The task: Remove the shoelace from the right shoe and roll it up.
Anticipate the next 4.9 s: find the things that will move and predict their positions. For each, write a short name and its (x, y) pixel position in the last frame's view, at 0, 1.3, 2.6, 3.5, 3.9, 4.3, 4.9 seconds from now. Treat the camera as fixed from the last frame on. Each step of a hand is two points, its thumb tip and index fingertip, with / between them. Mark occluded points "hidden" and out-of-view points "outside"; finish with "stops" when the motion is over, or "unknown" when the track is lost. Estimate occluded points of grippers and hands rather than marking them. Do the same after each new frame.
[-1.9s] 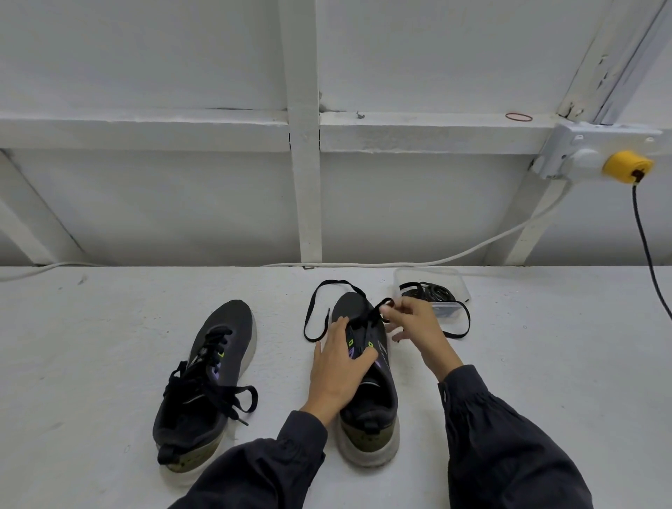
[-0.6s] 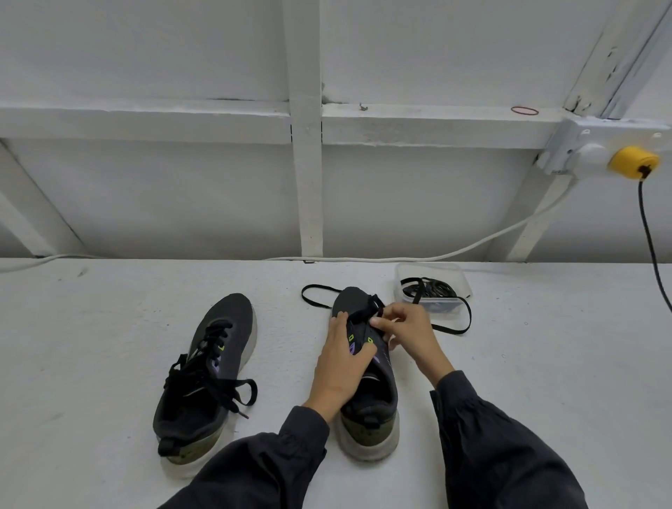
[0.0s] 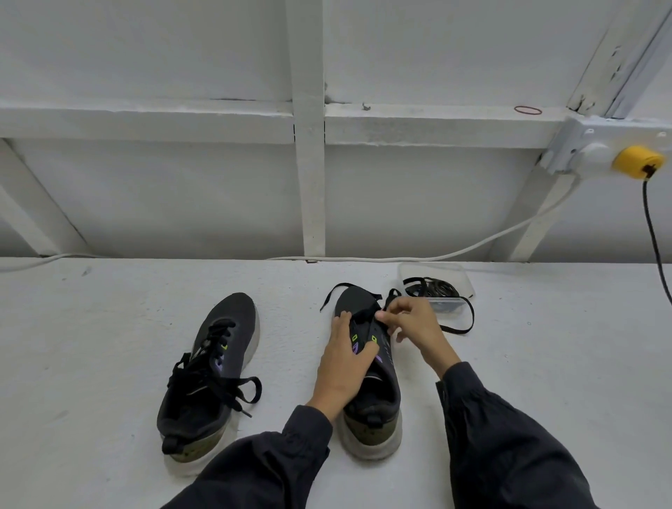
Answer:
black flat shoelace: (391, 302) (399, 294) (408, 295) (410, 297) (411, 296) (410, 299) (401, 303)
left hand: (371, 340)/(346, 308) (371, 343)/(347, 308) (361, 316)/(369, 315) (375, 315)/(373, 317) (370, 314)/(371, 317) (347, 321)/(350, 311) (335, 285)/(334, 289)
right hand: (377, 315)/(386, 320) (407, 273)/(409, 277) (378, 317)/(383, 321) (384, 315)/(386, 325) (390, 305)/(389, 316) (385, 315)/(397, 345) (368, 334)/(377, 311)

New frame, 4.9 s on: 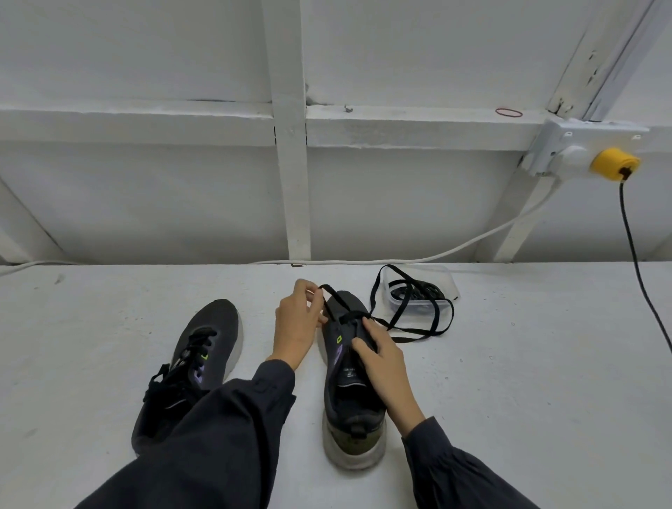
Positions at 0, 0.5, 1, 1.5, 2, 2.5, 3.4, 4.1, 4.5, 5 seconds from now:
black flat shoelace: (386, 307) (386, 309) (382, 308) (382, 307) (369, 301) (364, 301) (349, 296) stops
left hand: (319, 290)/(318, 294) (326, 300)/(323, 306) (338, 315)/(330, 321) (340, 305)/(331, 315) (311, 266)/(309, 280) (313, 276)/(311, 282) (340, 299)/(335, 311) (343, 315)/(332, 322) (320, 283)/(313, 292) (309, 279)/(309, 281)

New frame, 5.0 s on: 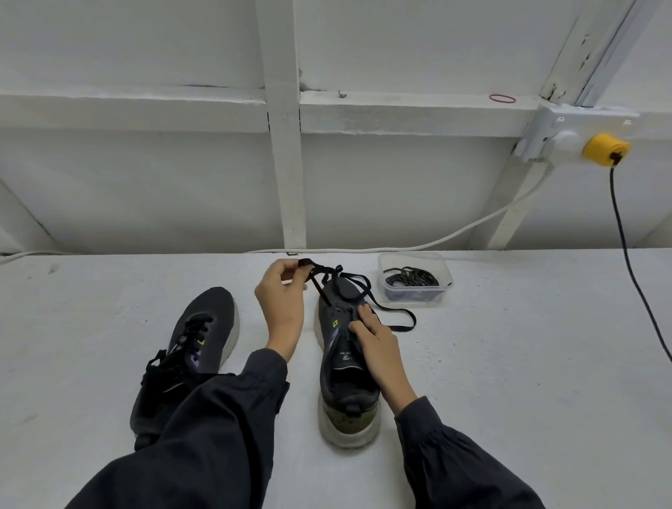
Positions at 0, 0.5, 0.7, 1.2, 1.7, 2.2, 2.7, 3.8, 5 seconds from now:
black flat shoelace: (342, 281) (330, 280) (328, 278) (327, 278) (327, 279) (328, 279) (327, 281) (288, 311) (297, 294)
left hand: (304, 265)/(304, 267) (328, 303)/(326, 306) (324, 304)/(322, 314) (316, 302)/(312, 317) (315, 307)/(316, 317) (316, 308)/(314, 317) (312, 301)/(316, 305) (298, 274)/(343, 307) (320, 287)/(340, 290)
right hand: (352, 323)/(359, 303) (342, 307)/(342, 301) (338, 304)/(340, 301) (331, 310)/(331, 311) (319, 312)/(331, 324) (331, 320)/(326, 318) (317, 306)/(319, 296) (316, 263)/(322, 271) (298, 318)/(280, 323)

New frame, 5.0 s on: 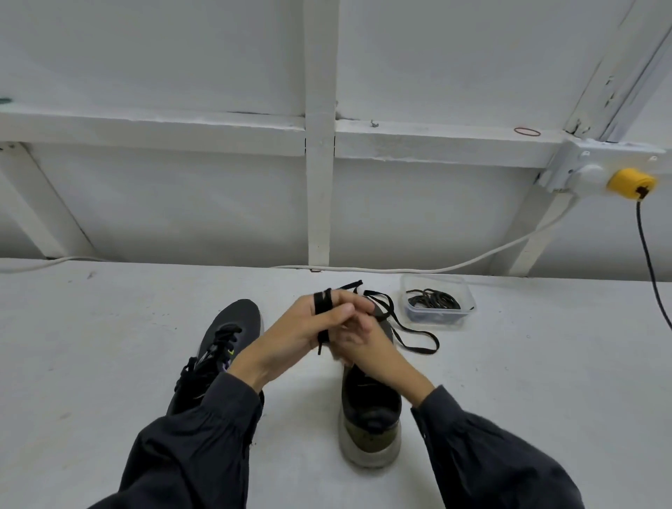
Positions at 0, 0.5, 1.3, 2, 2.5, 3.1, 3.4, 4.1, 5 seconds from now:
black flat shoelace: (331, 310) (329, 330) (321, 315) (332, 329) (325, 324) (332, 327) (328, 327) (330, 326) (341, 334)
left hand: (355, 303)/(374, 308) (355, 315)/(368, 346) (360, 334)/(368, 311) (372, 356)/(381, 338) (356, 343)/(371, 326) (365, 345)/(384, 334) (360, 336)/(378, 323) (367, 335)/(382, 330) (375, 360)/(387, 337)
right hand: (328, 333)/(313, 337) (342, 308)/(343, 318) (327, 361)/(319, 366) (331, 309)/(327, 313) (348, 360)/(348, 367) (348, 343)/(339, 352) (336, 379)/(321, 382) (344, 342)/(332, 351) (336, 304)/(346, 314)

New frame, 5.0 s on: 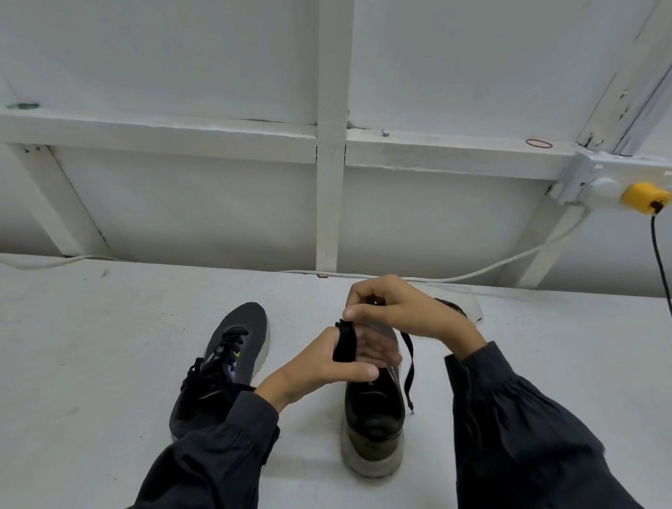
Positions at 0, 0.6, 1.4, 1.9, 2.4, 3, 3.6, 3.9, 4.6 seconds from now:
black flat shoelace: (345, 340) (329, 315) (333, 329) (332, 326) (338, 332) (347, 324) (350, 327) (342, 324) (349, 368)
left hand: (379, 368)/(392, 345) (365, 324)/(374, 299) (364, 315)/(388, 321) (331, 286)/(369, 293) (344, 298)/(378, 304) (356, 305)/(383, 297) (358, 302)/(388, 303) (371, 320)/(389, 303) (352, 304)/(377, 394)
right hand: (341, 310)/(351, 320) (339, 360)/(330, 382) (345, 353)/(338, 362) (350, 353)/(347, 350) (357, 337)/(359, 339) (354, 340)/(350, 331) (354, 341)/(372, 323) (348, 340)/(383, 309) (355, 349)/(341, 335)

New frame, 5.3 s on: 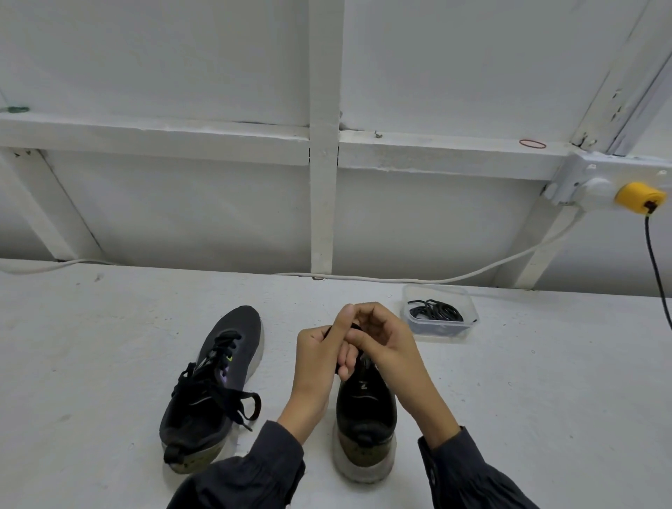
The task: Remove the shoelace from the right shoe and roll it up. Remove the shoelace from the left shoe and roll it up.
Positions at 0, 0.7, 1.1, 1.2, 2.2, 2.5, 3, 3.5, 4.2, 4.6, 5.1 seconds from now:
black flat shoelace: (344, 342) (364, 322) (393, 332) (413, 331) (477, 369) stops
dark grey sneaker: (364, 394) (364, 394) (364, 394) (364, 394) (364, 394) (364, 394) (364, 394) (364, 394) (388, 407) (393, 402) (393, 402)
dark grey sneaker: (210, 390) (210, 390) (210, 390) (210, 390) (210, 390) (210, 390) (210, 390) (210, 390) (210, 390) (210, 390) (225, 394)
left hand: (357, 308)/(344, 363) (377, 319)/(377, 340) (391, 322)/(392, 315) (408, 323)/(411, 319) (470, 357)/(455, 350) (472, 353)/(457, 347) (464, 358)/(461, 362) (350, 312)/(359, 298) (372, 358)/(373, 344) (192, 329)/(204, 309) (190, 348)/(215, 344)
right hand: (346, 328)/(343, 317) (373, 319)/(366, 328) (407, 324)/(398, 322) (429, 325)/(418, 323) (478, 358)/(492, 373) (508, 370)/(500, 371) (498, 396)/(502, 385) (485, 355)/(485, 347) (399, 370)/(408, 347) (302, 376)/(335, 310) (230, 350)/(241, 336)

